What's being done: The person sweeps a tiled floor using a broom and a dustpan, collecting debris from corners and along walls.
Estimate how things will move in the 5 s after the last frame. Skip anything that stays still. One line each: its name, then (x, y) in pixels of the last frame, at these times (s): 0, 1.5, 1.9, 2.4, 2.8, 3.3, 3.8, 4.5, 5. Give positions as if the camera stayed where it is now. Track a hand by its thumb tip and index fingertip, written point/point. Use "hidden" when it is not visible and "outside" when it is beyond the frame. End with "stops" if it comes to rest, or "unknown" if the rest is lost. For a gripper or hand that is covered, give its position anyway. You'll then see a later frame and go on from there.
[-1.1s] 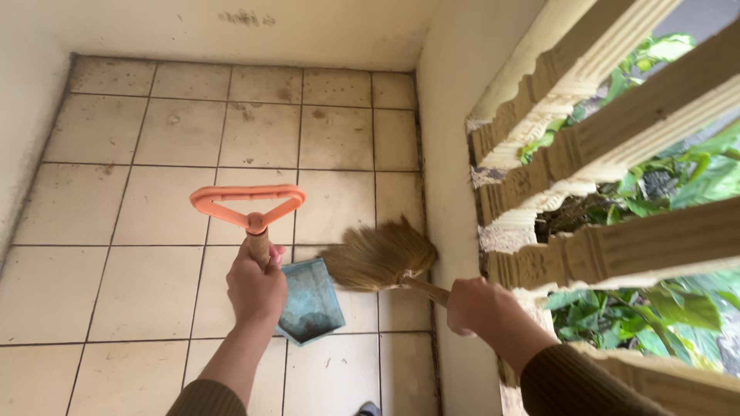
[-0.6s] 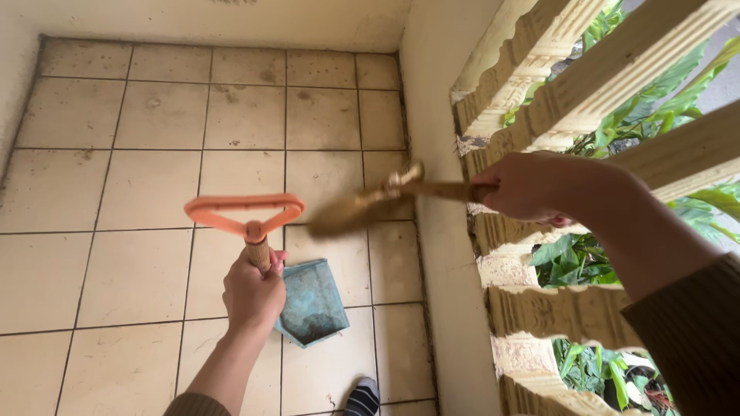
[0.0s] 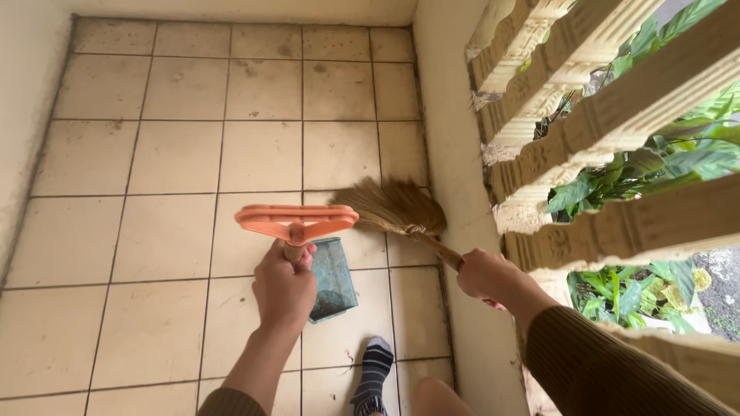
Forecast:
straw broom with wooden handle: (409, 224) (405, 238) (351, 294) (405, 203) (391, 284) (394, 254) (432, 316) (327, 231) (285, 158)
blue dustpan with long orange-grip handle: (326, 281) (345, 315) (345, 341) (346, 315) (348, 317) (348, 337) (355, 349) (267, 329) (244, 338)
left hand: (306, 255)/(307, 257) (320, 306)/(320, 304) (319, 311)/(321, 305) (323, 310)/(321, 313) (321, 312)/(324, 306) (321, 321)/(324, 323) (334, 324)/(338, 326) (200, 347)/(207, 343) (160, 374)/(124, 384)
right hand: (473, 275)/(466, 279) (458, 299)/(465, 297) (452, 303)/(449, 301) (490, 264)/(482, 261) (453, 327)/(452, 332) (503, 301)/(494, 284) (479, 367)/(487, 375) (434, 264)/(423, 254) (389, 166)/(372, 182)

